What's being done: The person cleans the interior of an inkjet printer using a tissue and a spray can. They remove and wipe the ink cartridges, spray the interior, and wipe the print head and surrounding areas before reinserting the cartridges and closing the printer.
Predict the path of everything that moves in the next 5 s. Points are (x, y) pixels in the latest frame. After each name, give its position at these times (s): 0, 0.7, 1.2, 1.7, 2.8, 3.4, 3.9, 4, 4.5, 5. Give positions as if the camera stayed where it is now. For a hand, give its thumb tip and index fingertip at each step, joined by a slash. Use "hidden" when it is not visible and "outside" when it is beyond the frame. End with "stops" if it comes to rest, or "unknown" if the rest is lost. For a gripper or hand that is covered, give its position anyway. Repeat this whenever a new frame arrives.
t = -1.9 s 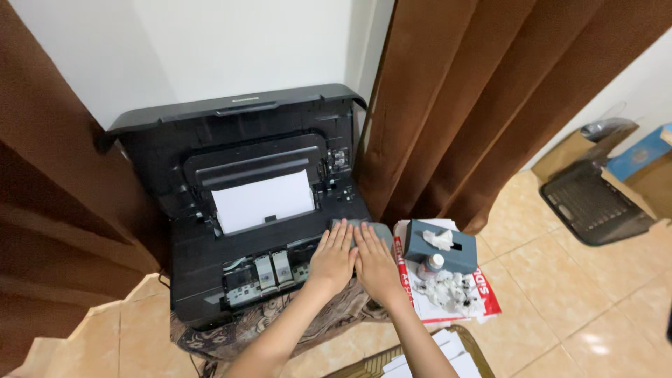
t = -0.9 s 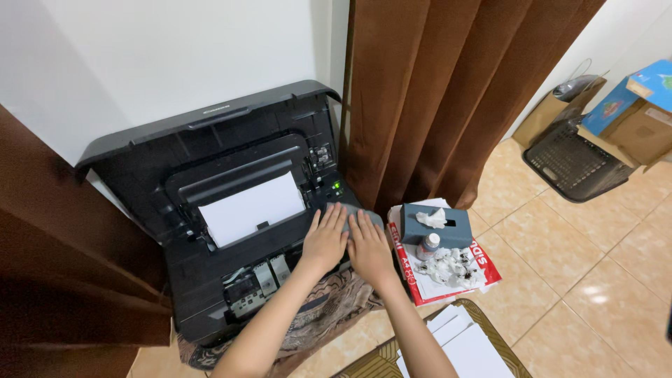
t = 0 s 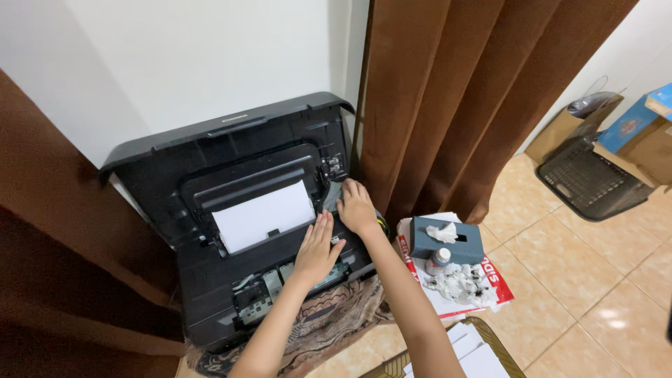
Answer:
gray cleaning cloth with yellow underside: (341, 200) (341, 197) (342, 197) (338, 197) (272, 245) (237, 266) (211, 258) (214, 258) stops
left hand: (344, 240)/(329, 213) (340, 236)/(325, 211) (338, 235)/(322, 210) (315, 236)/(305, 210) (152, 281)/(151, 256) (135, 293)/(135, 267) (132, 297)/(128, 272) unknown
right hand: (337, 201)/(344, 184) (340, 200)/(345, 185) (342, 197)/(343, 184) (343, 199)/(349, 188) (255, 261)/(251, 252) (220, 290)/(215, 274) (173, 277)/(166, 259) (173, 273)/(170, 253) (174, 262)/(176, 254) (178, 260)/(175, 253)

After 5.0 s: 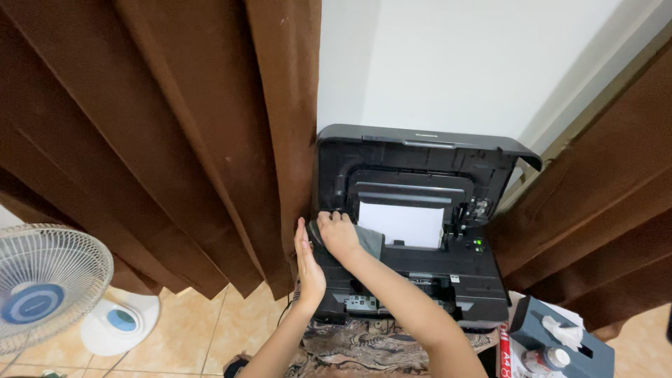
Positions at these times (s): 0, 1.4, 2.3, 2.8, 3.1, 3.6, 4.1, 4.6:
gray cleaning cloth with yellow underside: (355, 242) (348, 266) (358, 273) (428, 270) (475, 272) (487, 249) (488, 251) (485, 284)
left hand: (301, 241)/(301, 221) (279, 262)/(295, 244) (299, 265)/(297, 244) (411, 285)/(415, 264) (463, 285)/(466, 263) (478, 273)/(476, 259) (472, 270)/(477, 254) (456, 283)/(475, 267)
right hand: (326, 228)/(326, 221) (330, 287)/(318, 274) (328, 283)/(328, 266) (438, 272)/(433, 259) (494, 280)/(491, 264) (498, 254)/(490, 237) (500, 265)/(499, 244) (490, 308)/(500, 285)

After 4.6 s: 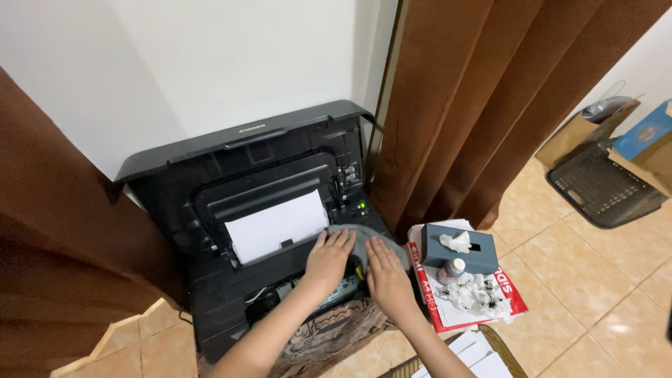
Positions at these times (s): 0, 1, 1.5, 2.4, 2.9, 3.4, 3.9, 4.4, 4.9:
gray cleaning cloth with yellow underside: (361, 246) (374, 240) (347, 245) (220, 310) (230, 307) (236, 302) (232, 310) (375, 280) (377, 274)
left hand: (339, 256)/(351, 232) (358, 258)/(370, 238) (322, 259)/(330, 238) (191, 353)/(197, 340) (214, 344)/(210, 334) (210, 346)/(212, 330) (209, 341)/(207, 329) (356, 305)/(359, 292) (370, 291)/(367, 274)
right hand: (370, 269)/(370, 243) (380, 269)/(388, 243) (375, 253)/(362, 235) (224, 310)/(206, 315) (236, 313)/(218, 317) (244, 309)/(227, 311) (251, 310)/(217, 310) (388, 270)/(373, 269) (396, 269)/(385, 262)

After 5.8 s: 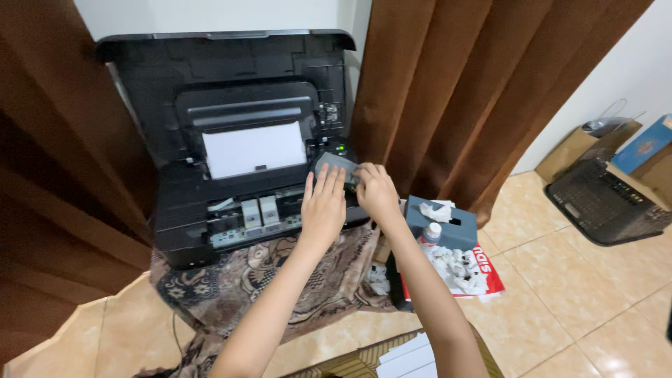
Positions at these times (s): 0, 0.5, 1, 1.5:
gray cleaning cloth with yellow underside: (340, 171) (269, 177) (170, 203) (248, 186)
left hand: (342, 196)/(340, 174) (256, 192)/(258, 186) (158, 232)/(156, 219) (234, 200)/(236, 190)
right hand: (363, 181)/(357, 172) (283, 180)/(270, 176) (200, 204)/(169, 205) (278, 190)/(248, 184)

